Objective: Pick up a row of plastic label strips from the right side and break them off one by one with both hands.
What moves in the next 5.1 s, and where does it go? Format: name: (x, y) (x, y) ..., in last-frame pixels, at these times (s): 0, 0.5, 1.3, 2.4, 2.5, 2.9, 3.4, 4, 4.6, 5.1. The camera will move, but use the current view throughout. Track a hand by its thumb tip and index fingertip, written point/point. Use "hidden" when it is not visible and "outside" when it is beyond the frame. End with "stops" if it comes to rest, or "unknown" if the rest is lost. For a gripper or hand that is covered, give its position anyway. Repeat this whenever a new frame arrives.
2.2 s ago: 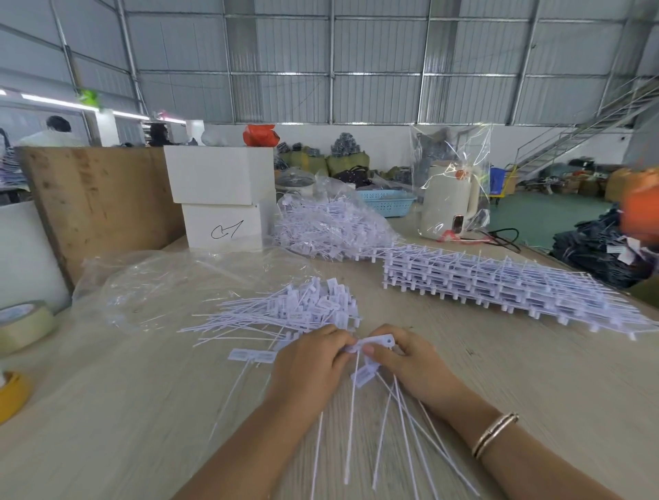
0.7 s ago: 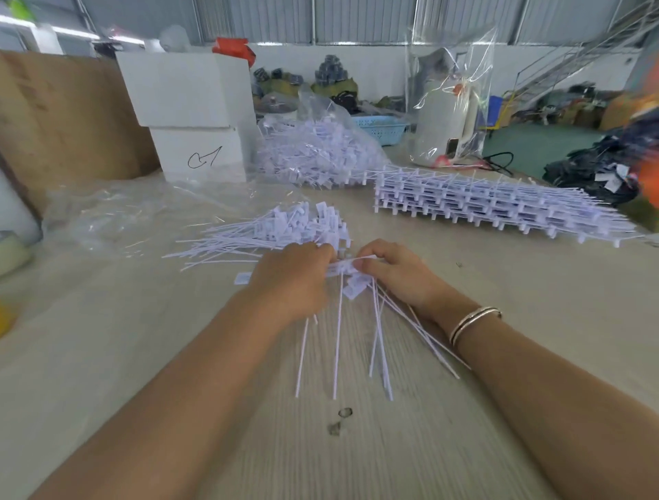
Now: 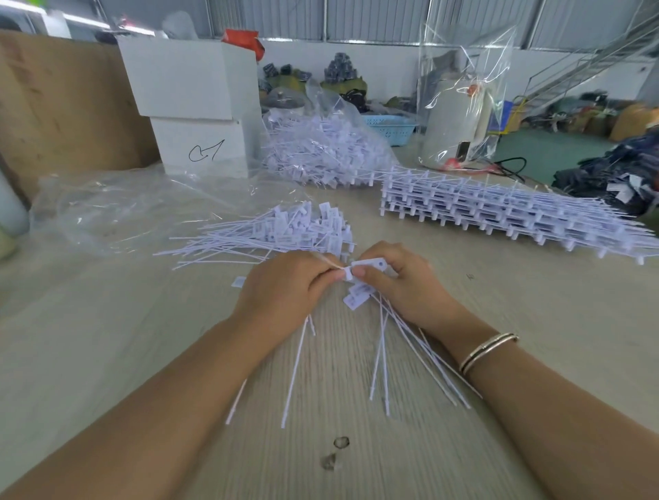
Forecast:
white plastic label strip row: (340, 271) (317, 269) (341, 274) (335, 264) (331, 261) (335, 281) (342, 272) (350, 268) (352, 267) (341, 268)
left hand: (345, 266)/(348, 271) (333, 274)/(330, 260) (318, 291)/(333, 264) (338, 262)/(342, 268) (339, 263)/(339, 263) (342, 282)/(345, 258) (329, 286)/(340, 261) (342, 272)/(353, 253) (342, 268)/(354, 258) (333, 265)/(347, 258)
right hand: (351, 264)/(353, 271) (353, 269)/(355, 271) (361, 254)/(360, 264) (381, 235)/(378, 242) (376, 245)/(374, 256) (347, 262)/(344, 270) (366, 258)/(363, 274) (353, 271)/(348, 274) (355, 262)/(353, 272) (372, 250)/(366, 256)

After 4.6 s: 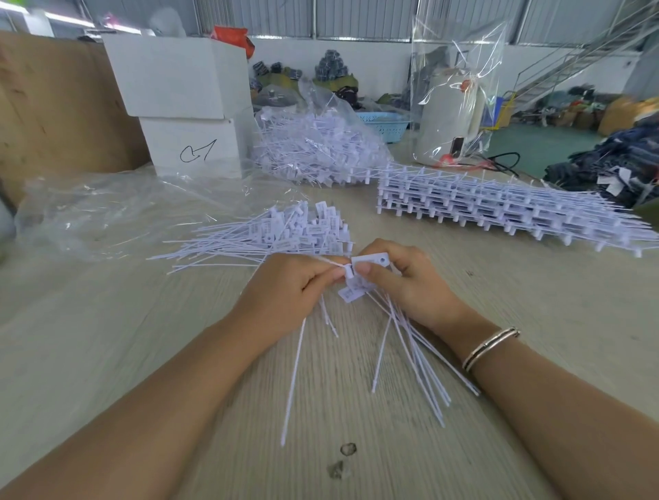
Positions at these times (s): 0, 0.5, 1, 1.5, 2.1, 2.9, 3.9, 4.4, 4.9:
white plastic label strip row: (352, 267) (341, 268) (340, 273) (352, 268) (359, 266) hidden hidden hidden hidden
pile of loose white plastic tags: (276, 232) (276, 232) (276, 232) (276, 232) (276, 232) (276, 232) (285, 238) (288, 240) (291, 246)
left hand: (343, 268)/(355, 258) (333, 265)/(347, 258) (347, 280)/(352, 252) (337, 282)/(348, 256) (342, 267)/(353, 261) (289, 265)/(313, 243) (291, 271)/(314, 253) (262, 263)/(277, 219) (267, 254)/(278, 229)
right hand: (355, 262)/(354, 272) (372, 250)/(367, 255) (347, 252)/(340, 255) (369, 253)/(366, 270) (355, 265)/(352, 269) (383, 227)/(393, 244) (396, 259)/(366, 271) (398, 257)/(371, 264) (293, 311)/(305, 323)

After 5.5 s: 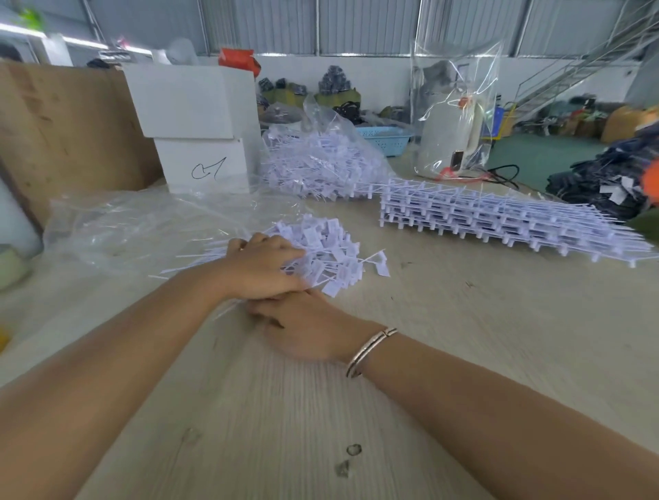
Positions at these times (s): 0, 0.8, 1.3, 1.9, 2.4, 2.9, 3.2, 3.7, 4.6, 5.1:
white plastic label strip row: hidden hidden (482, 204) (480, 228) (414, 251) (315, 289) (304, 297) (317, 258) (275, 299) (246, 316)
left hand: (310, 277)/(310, 247) (367, 261)/(393, 267) (436, 213)/(443, 209) (433, 203)/(442, 199) (372, 185)/(409, 180) (372, 251)/(367, 267) (309, 277)/(337, 289) (344, 233)/(350, 241) (320, 272)/(326, 280) (360, 298)/(353, 287)
right hand: (260, 319)/(249, 308) (367, 308)/(347, 310) (441, 267)/(428, 267) (434, 265)/(426, 262) (443, 258)/(436, 248) (444, 232)/(420, 231) (450, 238)/(438, 231) (511, 232)/(492, 233) (383, 281)/(374, 276) (373, 288)/(373, 286)

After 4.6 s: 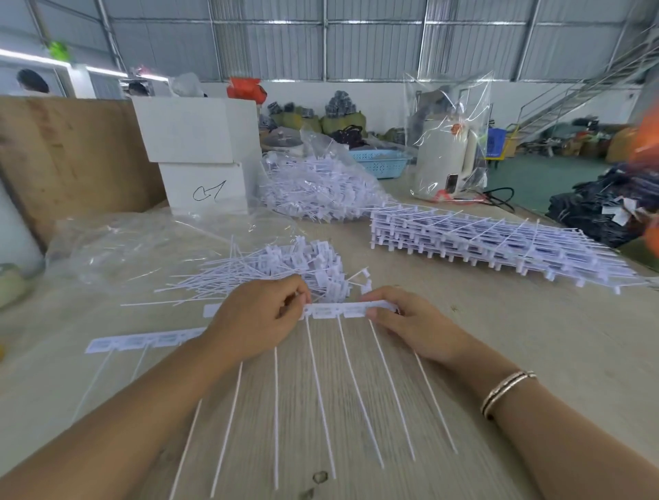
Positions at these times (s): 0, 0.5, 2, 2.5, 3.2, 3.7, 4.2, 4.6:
white plastic label strip row: (257, 322) (228, 339) (207, 342) (209, 340) (222, 340) (223, 339) (203, 340) (212, 339)
left hand: (303, 296)/(308, 304) (342, 322)/(335, 311) (342, 327)/(339, 307) (350, 329)/(326, 319) (343, 327)/(328, 328) (344, 328)/(336, 326) (339, 327)/(324, 328) (337, 321)/(329, 321)
right hand: (365, 306)/(355, 300) (354, 312)/(354, 310) (360, 307)/(368, 313) (338, 319)/(341, 328) (339, 323)/(336, 321) (341, 321)/(334, 319) (356, 305)/(349, 307) (348, 308)/(348, 296)

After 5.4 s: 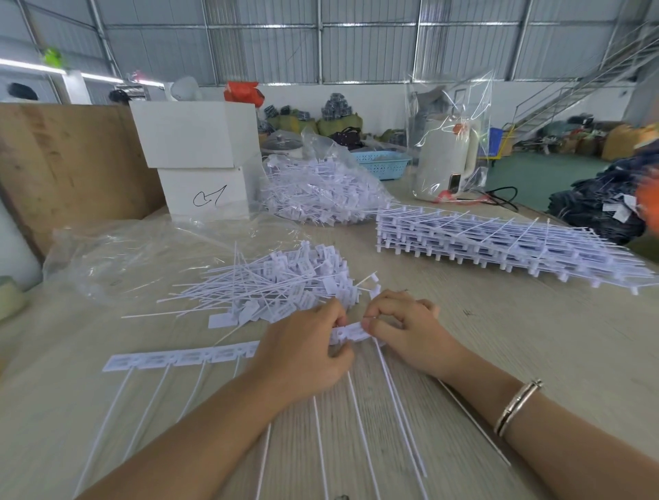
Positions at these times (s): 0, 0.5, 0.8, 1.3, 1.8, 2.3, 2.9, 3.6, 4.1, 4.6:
white plastic label strip row: (237, 352) (246, 350) (244, 351) (246, 339) (230, 347) (229, 346) (249, 337) (249, 344) (254, 342) (240, 342)
left hand: (354, 341)/(345, 329) (364, 339)/(347, 327) (358, 344)/(346, 336) (351, 344)/(342, 342) (340, 328)/(336, 327) (329, 331)/(335, 305) (349, 326)/(341, 310) (339, 314)/(325, 343) (338, 306)/(336, 339) (330, 306)/(317, 334)
right hand: (359, 319)/(365, 332) (348, 330)/(355, 337) (349, 329)/(350, 333) (345, 330)/(346, 334) (366, 309)/(361, 317) (366, 308)/(354, 302) (367, 295)/(357, 306) (351, 325)/(347, 331) (344, 324)/(343, 327) (366, 308)/(369, 312)

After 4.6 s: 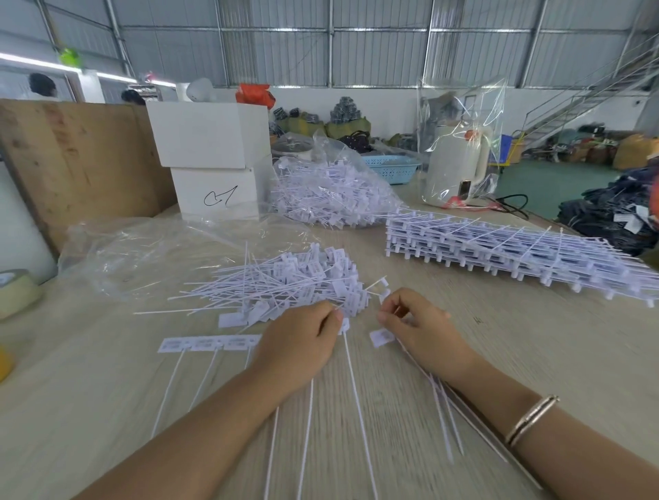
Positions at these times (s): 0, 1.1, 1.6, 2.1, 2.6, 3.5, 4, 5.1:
white plastic label strip row: (250, 341) (289, 328) (286, 340) (295, 339) (303, 333) (285, 335) (310, 331) (289, 332)
left hand: (340, 309)/(327, 336) (344, 316)/(347, 310) (355, 321)/(350, 345) (350, 313)/(350, 338) (353, 309)/(352, 339) (352, 328)/(354, 312) (361, 321)/(345, 328) (340, 303)/(328, 332)
right hand: (376, 311)/(379, 316) (361, 328)/(367, 339) (353, 335)/(353, 344) (352, 327)/(347, 337) (358, 325)/(349, 333) (381, 295)/(372, 303) (374, 314)/(375, 333) (361, 331)/(363, 343)

